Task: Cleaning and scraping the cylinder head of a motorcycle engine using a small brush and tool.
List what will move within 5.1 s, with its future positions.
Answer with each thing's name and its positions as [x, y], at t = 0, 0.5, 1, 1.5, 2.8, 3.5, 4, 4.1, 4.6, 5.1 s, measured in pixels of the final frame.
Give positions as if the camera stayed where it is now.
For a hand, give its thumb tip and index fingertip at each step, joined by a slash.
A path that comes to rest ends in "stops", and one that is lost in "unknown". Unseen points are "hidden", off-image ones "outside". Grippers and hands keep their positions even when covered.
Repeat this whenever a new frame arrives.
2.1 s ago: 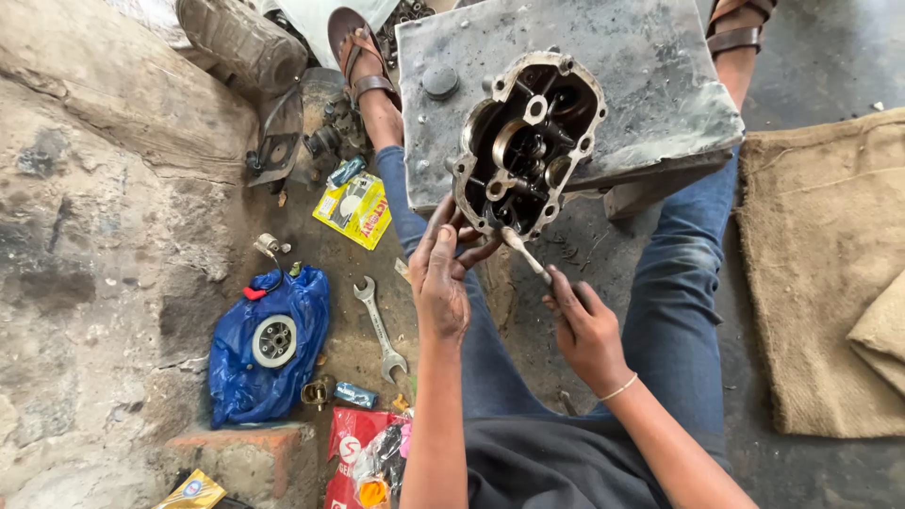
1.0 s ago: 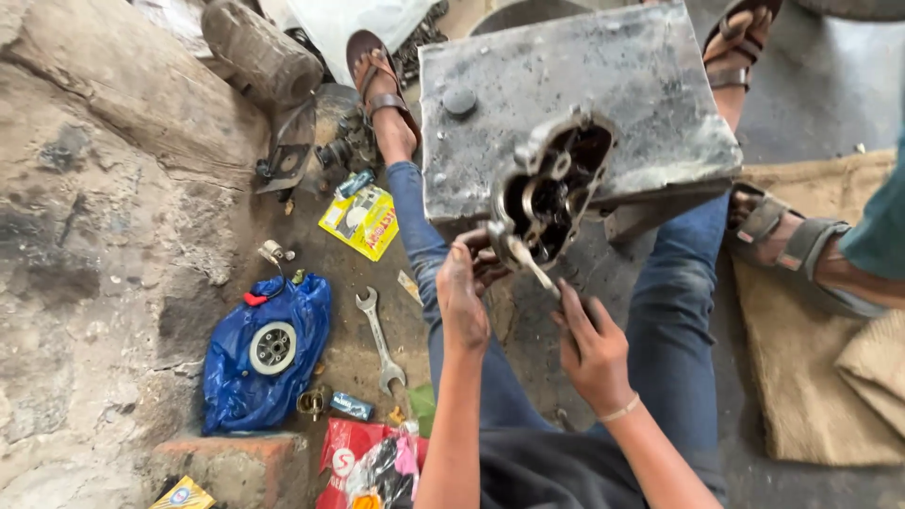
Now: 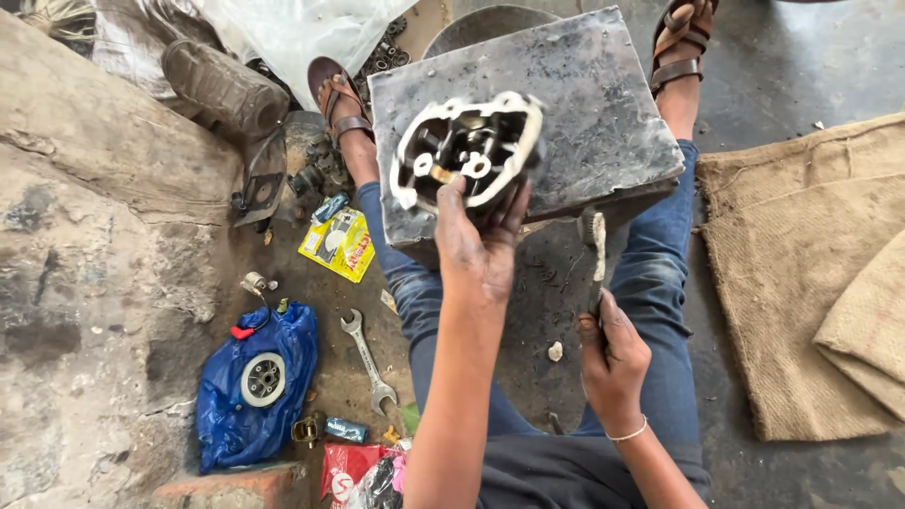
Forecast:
metal engine cylinder head: [467, 153] [465, 159] [482, 185] [500, 185] [470, 188] [471, 189] [473, 185] [473, 184] [467, 182] [473, 176]
white and dark toothbrush: [598, 277] [633, 256] [639, 241] [646, 240] [529, 191] [564, 208] [579, 231] [577, 256] [575, 221] [549, 270]
left hand: [456, 180]/[477, 166] [497, 176]/[541, 200] [519, 205]/[560, 238] [554, 208]/[576, 249] [415, 190]/[403, 188] [416, 189]/[403, 188] [418, 187]/[404, 187] stops
right hand: [584, 317]/[599, 289] [610, 303]/[627, 270] [616, 292]/[630, 253] [620, 290]/[635, 251] [553, 232]/[553, 197] [582, 250]/[582, 212] [591, 271]/[594, 232] [592, 292]/[595, 254] [597, 267]/[596, 229] [565, 313]/[563, 277]

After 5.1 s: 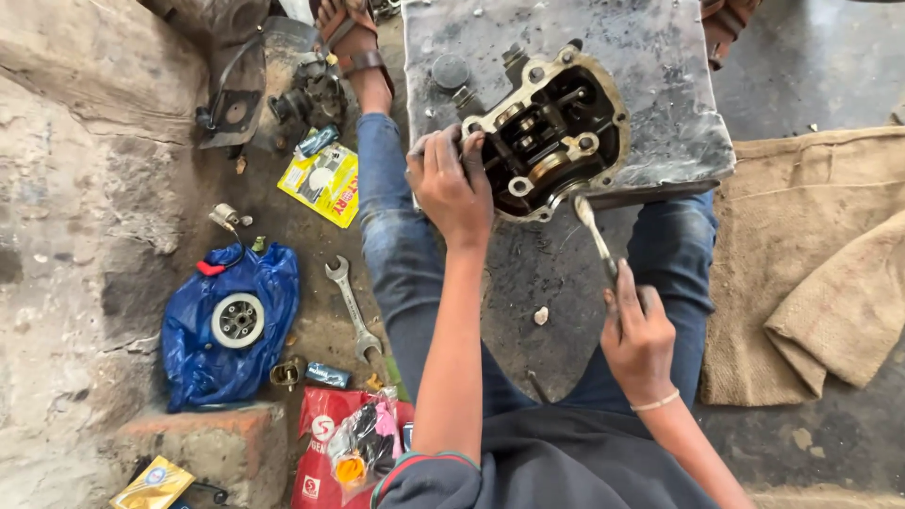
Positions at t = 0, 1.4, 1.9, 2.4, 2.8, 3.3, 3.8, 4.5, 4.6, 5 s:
white and dark toothbrush: [602, 250] [606, 228] [588, 243] [585, 248] [585, 250] [578, 253] [573, 255] [565, 254] [566, 261] [551, 258]
right hand: [611, 296]/[621, 260] [621, 266]/[631, 233] [597, 286]/[596, 260] [594, 298]/[593, 269] [587, 292]/[601, 256] [581, 290]/[598, 259] [575, 288]/[594, 261] [569, 289]/[587, 260] [571, 292]/[587, 263] [562, 293]/[575, 262]

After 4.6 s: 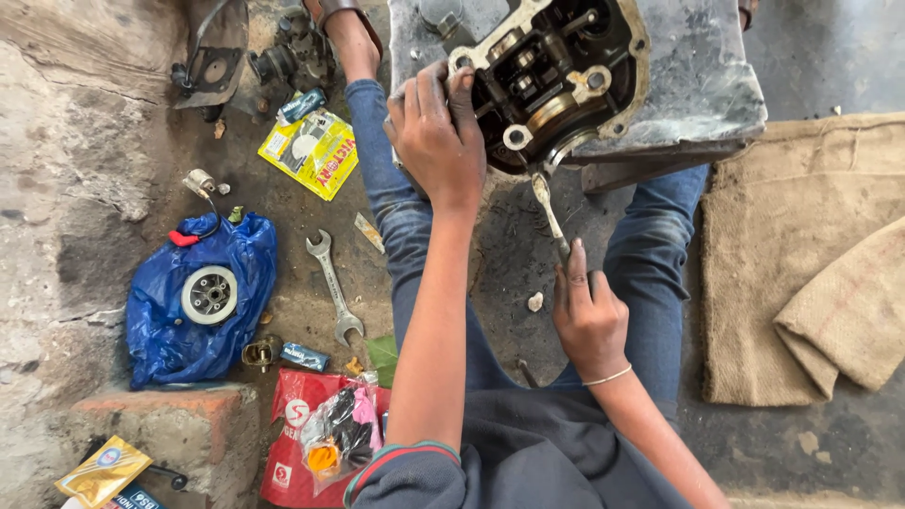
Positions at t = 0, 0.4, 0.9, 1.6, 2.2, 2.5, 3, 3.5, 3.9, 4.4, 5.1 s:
white and dark toothbrush: [557, 233] [542, 229] [530, 228] [516, 210] [500, 210] [518, 221] [486, 208] [495, 194] [482, 170] [502, 205] [511, 154]
left hand: [467, 73]/[445, 68] [467, 75]/[448, 68] [425, 99]/[448, 69] [427, 92]/[449, 70] [430, 93]/[451, 71] [432, 93]/[451, 71] [429, 90]/[451, 70] [399, 100]/[448, 73] [386, 101]/[447, 74] [386, 100]/[453, 77] [374, 104]/[440, 81]
right hand: [561, 267]/[579, 235] [551, 268]/[567, 234] [536, 267]/[549, 232] [511, 255]/[523, 220] [510, 249]/[523, 215] [529, 257]/[539, 223] [505, 248]/[514, 213] [507, 239]/[519, 201] [491, 222]/[507, 183] [517, 246]/[526, 209] [559, 198]/[546, 153]

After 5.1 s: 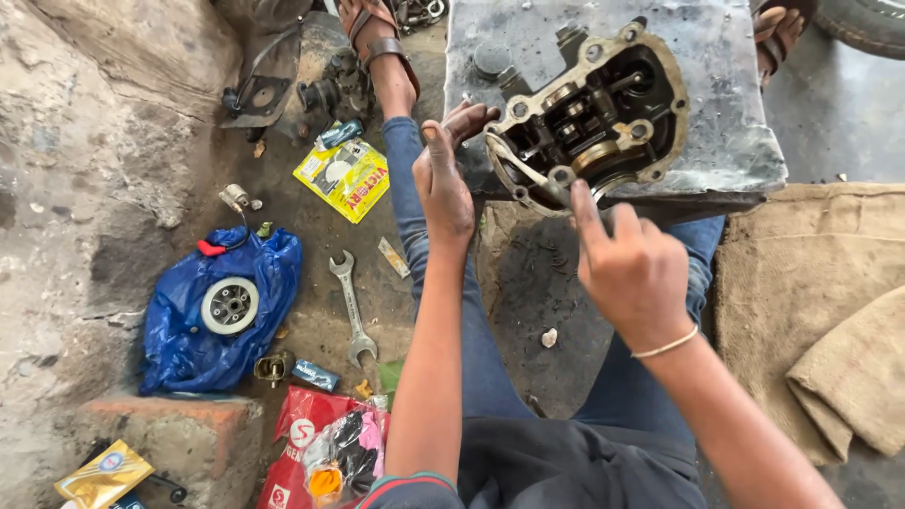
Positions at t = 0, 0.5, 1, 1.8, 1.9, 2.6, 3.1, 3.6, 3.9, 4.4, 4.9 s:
metal engine cylinder head: [585, 120] [586, 117] [587, 114] [592, 118] [593, 119] [584, 116] [588, 114] [593, 110] [594, 110] [592, 109] [583, 102]
white and dark toothbrush: [546, 182] [592, 128] [644, 101] [666, 193] [685, 232] [609, 276] stops
left hand: [428, 131]/[484, 116] [428, 125]/[483, 111] [433, 123]/[485, 112] [476, 118]/[490, 104] [495, 123]/[491, 100] [532, 144]/[511, 104] [524, 147]/[509, 113] [515, 114]/[512, 104] [525, 116]/[523, 104] [511, 107]/[507, 104] [498, 89]/[496, 85]
right hand: [587, 225]/[579, 183] [620, 182]/[626, 134] [646, 165]/[667, 125] [660, 246]/[686, 211] [660, 275]/[684, 249] [605, 318]/[621, 294] stops

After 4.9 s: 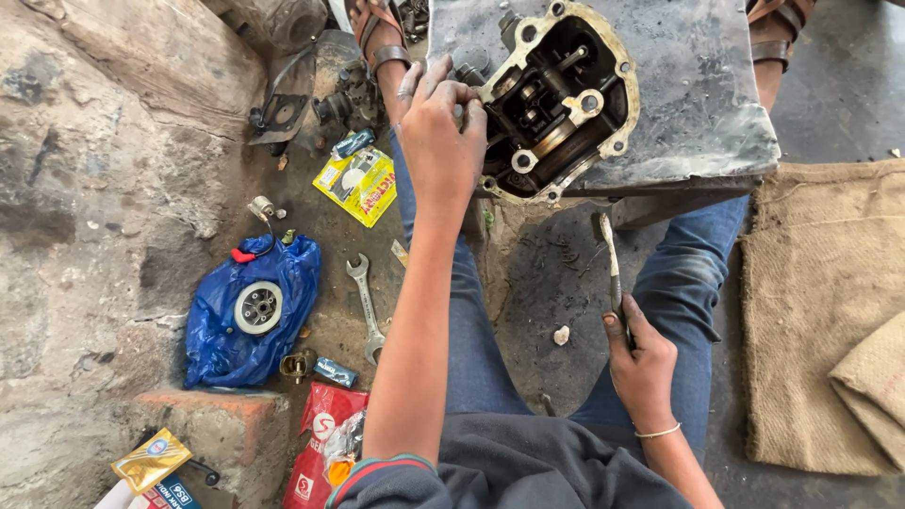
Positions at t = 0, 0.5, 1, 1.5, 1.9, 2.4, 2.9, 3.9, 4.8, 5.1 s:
left hand: [471, 101]/[469, 98] [478, 101]/[474, 98] [457, 112]/[453, 111] [421, 124]/[420, 126] [487, 95]/[493, 54] [497, 93]/[501, 77] [492, 89]/[490, 78] [387, 145]/[369, 141] [593, 35]/[617, 19] [597, 16]/[627, 5]

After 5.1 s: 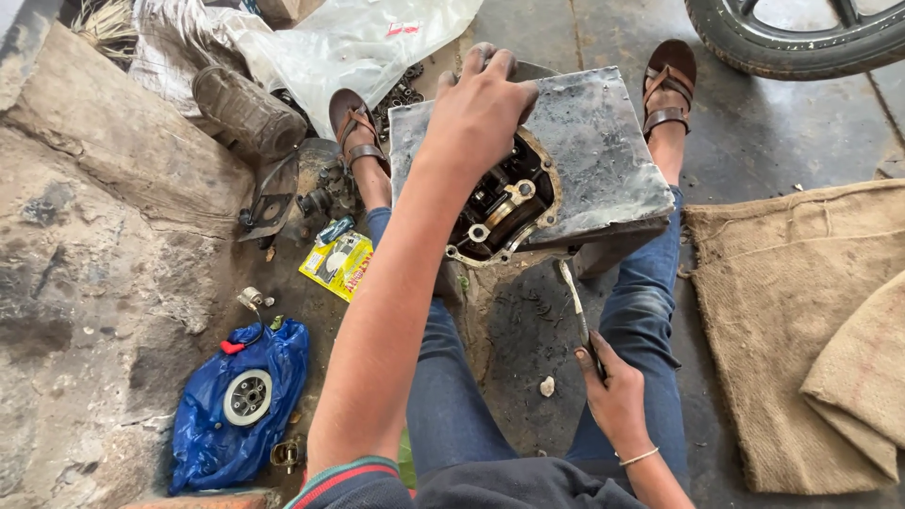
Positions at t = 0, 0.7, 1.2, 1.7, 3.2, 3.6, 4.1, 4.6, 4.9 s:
left hand: [501, 116]/[521, 107] [478, 127]/[490, 94] [361, 149]/[369, 119] [475, 127]/[495, 107] [478, 132]/[488, 84] [477, 130]/[487, 89] [475, 123]/[493, 54] [462, 135]/[512, 58] [456, 145]/[511, 65]

